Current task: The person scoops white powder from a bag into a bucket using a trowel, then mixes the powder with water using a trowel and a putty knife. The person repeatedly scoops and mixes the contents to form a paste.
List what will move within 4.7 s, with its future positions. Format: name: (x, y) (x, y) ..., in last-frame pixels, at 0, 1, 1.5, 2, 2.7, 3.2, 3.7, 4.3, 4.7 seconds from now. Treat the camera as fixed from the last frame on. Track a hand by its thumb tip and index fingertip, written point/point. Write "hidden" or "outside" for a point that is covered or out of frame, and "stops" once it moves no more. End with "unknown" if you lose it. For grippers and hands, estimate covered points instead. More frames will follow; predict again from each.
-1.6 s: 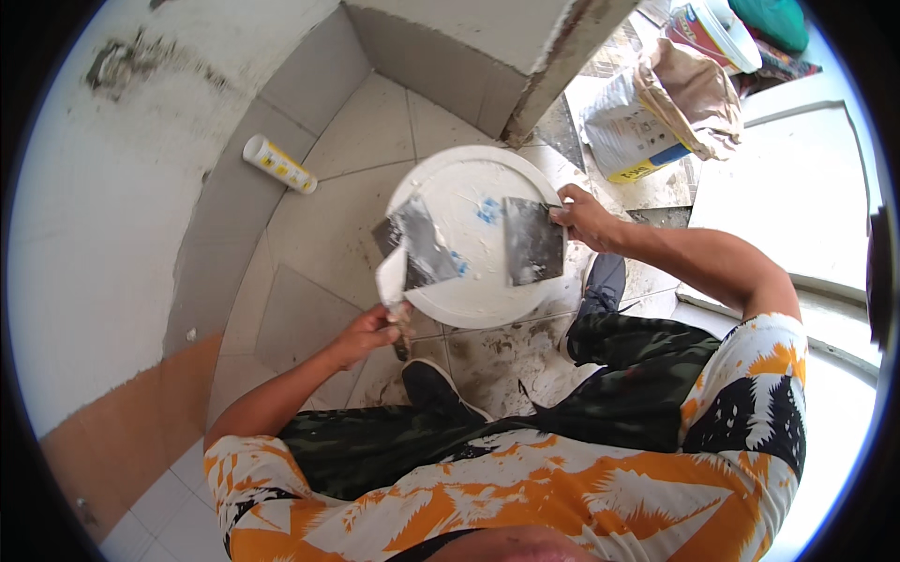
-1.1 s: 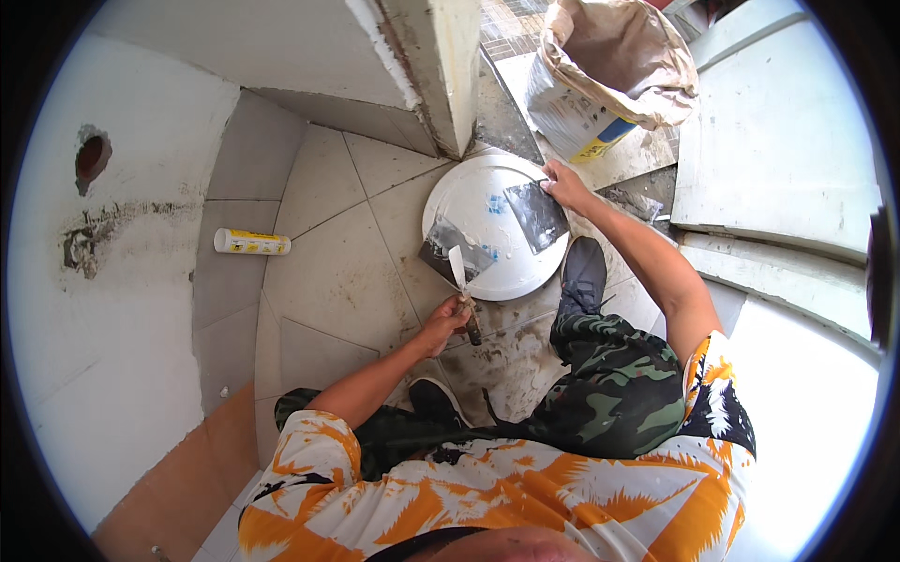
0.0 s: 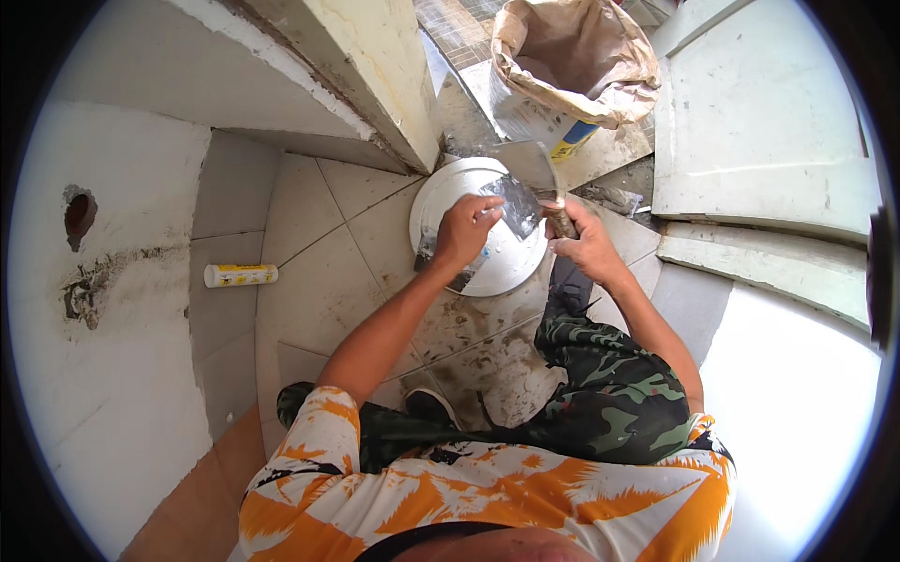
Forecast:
putty knife with wooden handle: (541, 187) (590, 188) (679, 195) (697, 189) (701, 176) (565, 70) hidden hidden hidden
steel scraper blade smeared with paste: (439, 263) (439, 263) (439, 263) (439, 263) (439, 263) (439, 263) (439, 263) (439, 263) (458, 260)
rectangular steel scraper blade: (516, 205) (511, 205) (511, 204) (550, 195) (583, 181) (589, 187) stops
left hand: (508, 224)/(504, 203) (505, 182)/(516, 167) (506, 178)/(511, 166) (519, 193)/(515, 189) (570, 203)/(566, 197) (529, 112)/(532, 83) (569, 179)/(588, 161) (436, 267)/(420, 275) (444, 270)/(427, 279)
right hand: (552, 248)/(540, 212) (576, 240)/(576, 203) (624, 222)/(639, 203) (647, 210)/(661, 196) (666, 207)/(676, 193) (576, 54)/(573, 50) (546, 70)/(551, 67) (557, 75)/(560, 72) (570, 75)/(571, 84)

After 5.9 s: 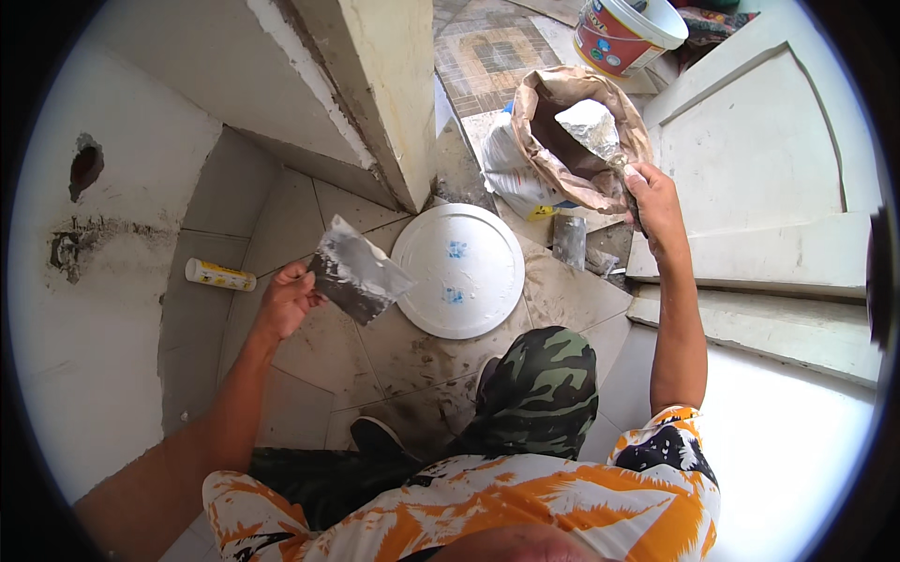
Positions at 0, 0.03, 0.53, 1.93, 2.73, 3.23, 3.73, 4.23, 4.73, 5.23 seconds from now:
putty knife with wooden handle: (607, 152) (606, 150) (538, 211) (638, 169) hidden hidden (585, 140) (621, 156) (555, 190) (478, 263)
steel scraper blade smeared with paste: (359, 271) (347, 276) (249, 335) (235, 343) (227, 357) (223, 371) (237, 329) (256, 319) (258, 330) (251, 339)
left hand: (311, 276)/(304, 286) (300, 282)/(294, 291) (214, 341)/(219, 341) (202, 354)/(206, 329) (199, 374)/(207, 358) (197, 373)/(200, 366) (215, 331)/(220, 329) (228, 319)/(233, 316) (228, 328)/(234, 325) (226, 330)/(231, 327)
right hand: (627, 172)/(619, 174) (630, 172)/(621, 174) (573, 234)/(564, 231) (667, 198)/(656, 190) (565, 127)/(569, 125) (578, 121)/(579, 118) (599, 145)/(593, 149) (640, 175)/(632, 174) (589, 217)/(580, 210) (500, 264)/(508, 257)

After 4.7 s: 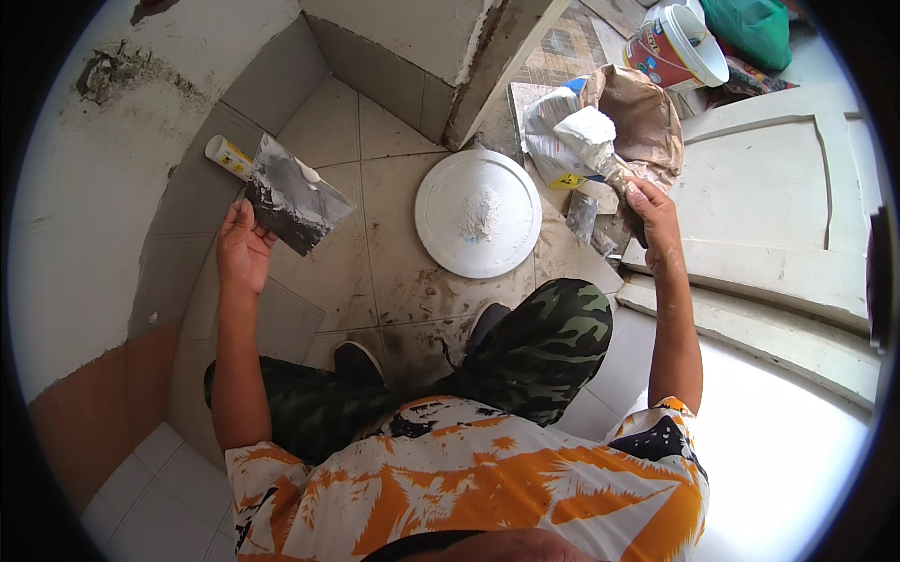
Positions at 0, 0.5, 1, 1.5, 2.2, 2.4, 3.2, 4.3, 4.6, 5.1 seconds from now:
putty knife with wooden handle: (602, 157) (500, 215) (507, 214) (527, 220) (615, 118) (613, 118) (609, 118) hidden hidden (603, 109)
steel scraper blade smeared with paste: (295, 195) (297, 194) (299, 196) (302, 197) (313, 207) (302, 224) (305, 216) (303, 220) (300, 215) (306, 204)
left hand: (243, 203)/(249, 202) (242, 203)/(247, 201) (243, 199)/(249, 200) (249, 198)/(255, 201) (260, 194)/(263, 200) (253, 210)/(256, 217) (257, 201)/(259, 205) (253, 206)/(253, 212) (253, 201)/(255, 206) (260, 190)/(263, 195)
right hand: (627, 186)/(617, 181) (522, 219)/(529, 217) (532, 211)/(538, 205) (548, 232)/(551, 228) (639, 113)/(642, 113) (620, 116)/(619, 114) (632, 129)/(638, 134) (579, 118)/(581, 116) (571, 114)/(574, 113) (615, 121)/(609, 124)

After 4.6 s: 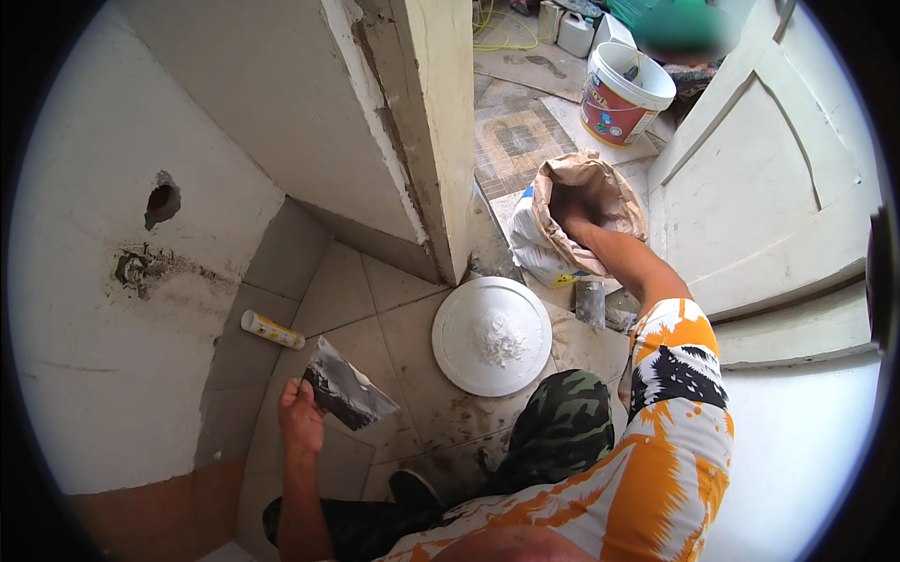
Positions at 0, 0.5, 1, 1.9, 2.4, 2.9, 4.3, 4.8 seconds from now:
putty knife with wooden handle: hidden (574, 204) (611, 224) (527, 328) (514, 324) (576, 306) hidden (593, 216)
right hand: (551, 209)/(554, 206) (587, 212)/(584, 214) (628, 238)/(624, 243) (538, 324)/(545, 319) (526, 320)/(526, 307) (605, 295)/(608, 302) (560, 206)/(561, 209) (613, 228)/(610, 238)

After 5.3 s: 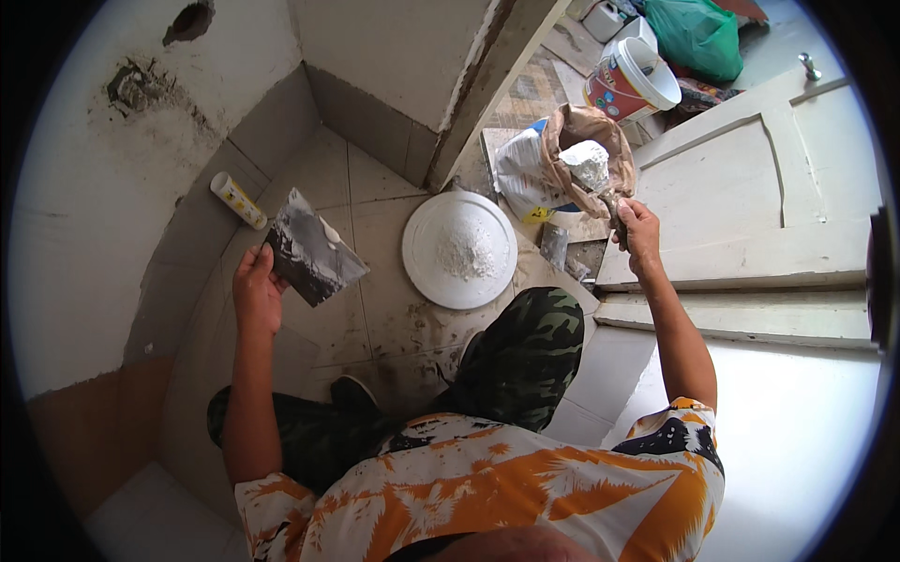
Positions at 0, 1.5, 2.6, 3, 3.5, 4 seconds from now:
putty knife with wooden handle: (598, 180) (578, 213) hidden hidden (589, 168) (598, 172)
steel scraper blade smeared with paste: (312, 249) (309, 244) (321, 256) (320, 252) (319, 251) (332, 255)
left hand: (267, 245)/(270, 247) (262, 245)/(266, 250) (276, 248)/(283, 252) (276, 245)/(283, 249) (281, 243)/(288, 248) (288, 245)/(292, 250)
right hand: (620, 204)/(613, 204) (610, 210)/(610, 222) (529, 139)/(533, 139) (549, 150)/(549, 151) (593, 159)/(589, 164) (616, 185)/(610, 188)

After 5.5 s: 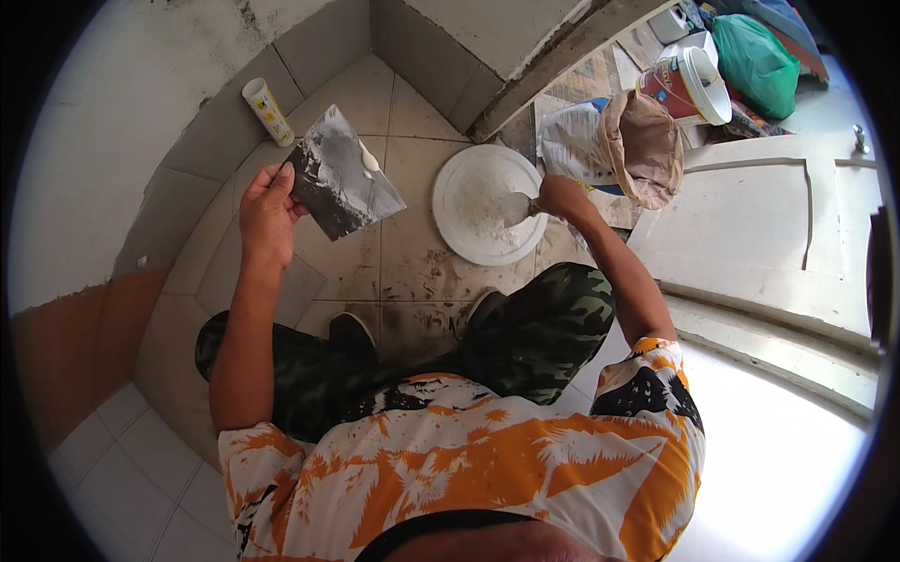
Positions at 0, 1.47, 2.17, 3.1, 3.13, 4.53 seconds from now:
putty knife with wooden handle: (520, 208) hidden hidden (631, 149) (633, 150) (512, 205)
steel scraper blade smeared with paste: (342, 174) (310, 206) (315, 188) (324, 188) (326, 189) (344, 170)
left hand: (289, 168)/(294, 170) (263, 198)/(265, 203) (268, 180)/(267, 186) (278, 178)/(280, 181) (278, 177)/(280, 180) (291, 165)/(297, 169)
right hand: (539, 209)/(550, 204) (589, 137)/(587, 134) (591, 132)/(589, 132) (640, 165)/(635, 172) (643, 168)/(639, 175) (525, 211)/(533, 206)

